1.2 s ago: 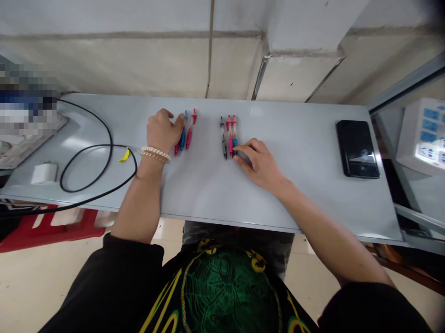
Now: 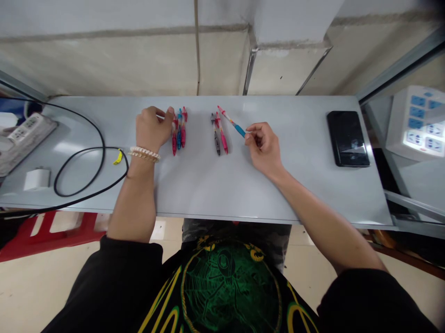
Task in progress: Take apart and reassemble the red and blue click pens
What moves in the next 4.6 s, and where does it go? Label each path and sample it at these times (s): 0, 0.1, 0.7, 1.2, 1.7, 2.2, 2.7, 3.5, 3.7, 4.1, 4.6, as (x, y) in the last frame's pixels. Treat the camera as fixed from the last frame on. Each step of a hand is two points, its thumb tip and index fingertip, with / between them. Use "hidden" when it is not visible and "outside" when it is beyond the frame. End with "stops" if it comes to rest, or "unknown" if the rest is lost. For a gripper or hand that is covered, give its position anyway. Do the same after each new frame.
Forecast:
blue click pen with pink top: (233, 124) (231, 121) (223, 133) (224, 133) (222, 132) (221, 132) (216, 133) (217, 140) (218, 141) (225, 142) (232, 142)
left hand: (171, 107)/(167, 119) (173, 101)/(169, 113) (219, 120)/(215, 126) (216, 119)/(211, 126) (217, 119)/(213, 125) (219, 120)/(216, 127) (189, 104)/(195, 111) (198, 107)/(203, 111) (193, 107)/(201, 111) (205, 119)/(214, 121) (213, 122)/(217, 129)
right hand: (244, 132)/(247, 132) (244, 132)/(247, 131) (238, 139)/(231, 149) (236, 143)/(237, 140) (236, 142)/(238, 142) (235, 144)/(235, 139) (233, 148)/(233, 147) (227, 166)/(223, 155) (227, 163)/(224, 151) (226, 159)/(227, 153) (230, 157)/(229, 149)

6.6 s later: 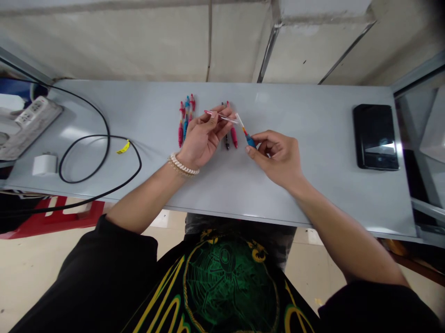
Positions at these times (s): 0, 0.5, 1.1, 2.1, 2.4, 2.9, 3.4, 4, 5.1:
blue click pen with pink top: (245, 133) (237, 133) (241, 134) (236, 128) (237, 129) (240, 131) (241, 131) (238, 133) (234, 129)
left hand: (215, 112)/(224, 109) (210, 103)/(214, 112) (233, 114)/(225, 123) (227, 107)/(222, 117) (224, 113)/(224, 121) (229, 116)/(229, 118) (230, 111)/(226, 118) (228, 114)/(222, 110) (225, 114)/(215, 105)
right hand: (242, 147)/(247, 145) (242, 151)/(246, 149) (246, 144)/(249, 142) (250, 141)/(256, 136) (254, 142)/(251, 143) (263, 129)/(252, 148) (249, 144)/(261, 132) (249, 148)/(250, 147) (247, 143)/(252, 143)

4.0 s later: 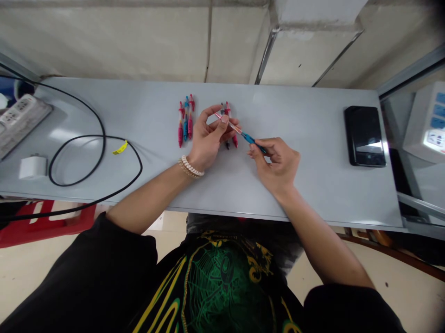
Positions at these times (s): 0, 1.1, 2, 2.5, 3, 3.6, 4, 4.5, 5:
blue click pen with pink top: (241, 132) (236, 129) (226, 127) (175, 126) stops
red click pen: (233, 131) (233, 131) (233, 131) (232, 124) (242, 127) (245, 126) (239, 124) (242, 124) (242, 125)
left hand: (228, 114)/(222, 110) (225, 114)/(216, 105) (225, 103)/(213, 97) (176, 104)/(166, 110) (174, 119)/(167, 122) (239, 103)/(232, 109) (228, 103)/(223, 111) (226, 106)/(224, 112) (224, 104)/(223, 112)
right hand: (250, 147)/(251, 146) (249, 143)/(252, 143) (237, 152)/(239, 152) (236, 144)/(232, 138) (245, 140)/(244, 136) (255, 131)/(246, 146) (256, 129)/(250, 133) (257, 127)/(253, 132) (251, 134)/(253, 125)

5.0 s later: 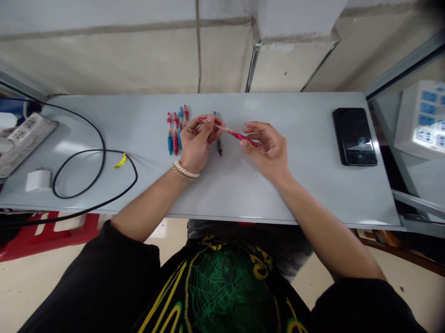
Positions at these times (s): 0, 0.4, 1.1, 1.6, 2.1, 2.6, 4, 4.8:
red click pen: (230, 132) (225, 134) (230, 145) (245, 141) (248, 136) (233, 140) (231, 132) (231, 131)
left hand: (214, 114)/(213, 120) (209, 112)/(211, 118) (196, 107)/(202, 113) (203, 113)/(206, 115) (206, 114)/(210, 115) (204, 113)/(208, 116) (211, 119)/(208, 113) (211, 116)/(205, 108)
right hand: (239, 141)/(241, 132) (234, 147)/(230, 142) (228, 158)/(227, 147) (234, 149)/(239, 143) (241, 140)/(244, 135) (235, 148)/(231, 148) (242, 139)/(244, 138) (241, 140)/(242, 140)

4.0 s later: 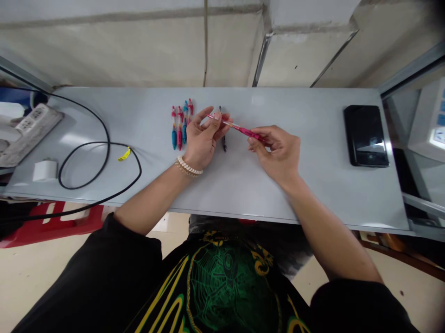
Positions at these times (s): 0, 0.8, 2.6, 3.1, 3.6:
red click pen: (236, 128) (236, 127) hidden (162, 126) (170, 116)
right hand: (248, 135)/(250, 134) (247, 135)/(248, 136) (225, 151)/(220, 142) (225, 152)/(218, 145) (225, 150)/(221, 143)

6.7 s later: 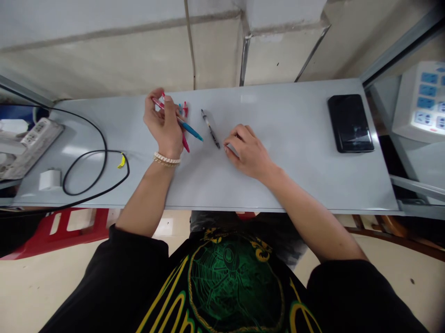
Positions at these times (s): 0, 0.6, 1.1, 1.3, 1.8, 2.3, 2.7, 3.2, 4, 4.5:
blue click pen with pink top: (179, 120) (172, 119) (179, 120) (182, 123) (175, 120) (164, 135) (167, 139) stops
red click pen: (177, 127) (172, 126) (177, 126) (179, 128) (173, 125) (152, 122) (163, 137) stops
black click pen: (211, 129) (211, 129) (211, 129) (211, 129) (211, 129) (211, 127) (217, 136) (216, 135) (208, 165) (215, 167)
left hand: (166, 93)/(162, 94) (155, 91)/(145, 88) (166, 89)/(161, 97) (167, 89)/(160, 102) (154, 89)/(149, 94) (155, 108)/(144, 104) (162, 110)/(156, 115) (162, 138)/(157, 140) (209, 158)/(215, 165) (210, 160)/(211, 159)
right hand: (228, 146)/(224, 150) (229, 145)/(225, 149) (229, 145)/(225, 149) (229, 146)/(225, 149) (229, 146)/(224, 148) (218, 152)/(213, 149) (227, 147)/(224, 148) (231, 144)/(228, 140) (231, 180)/(226, 174) (235, 178)/(235, 170)

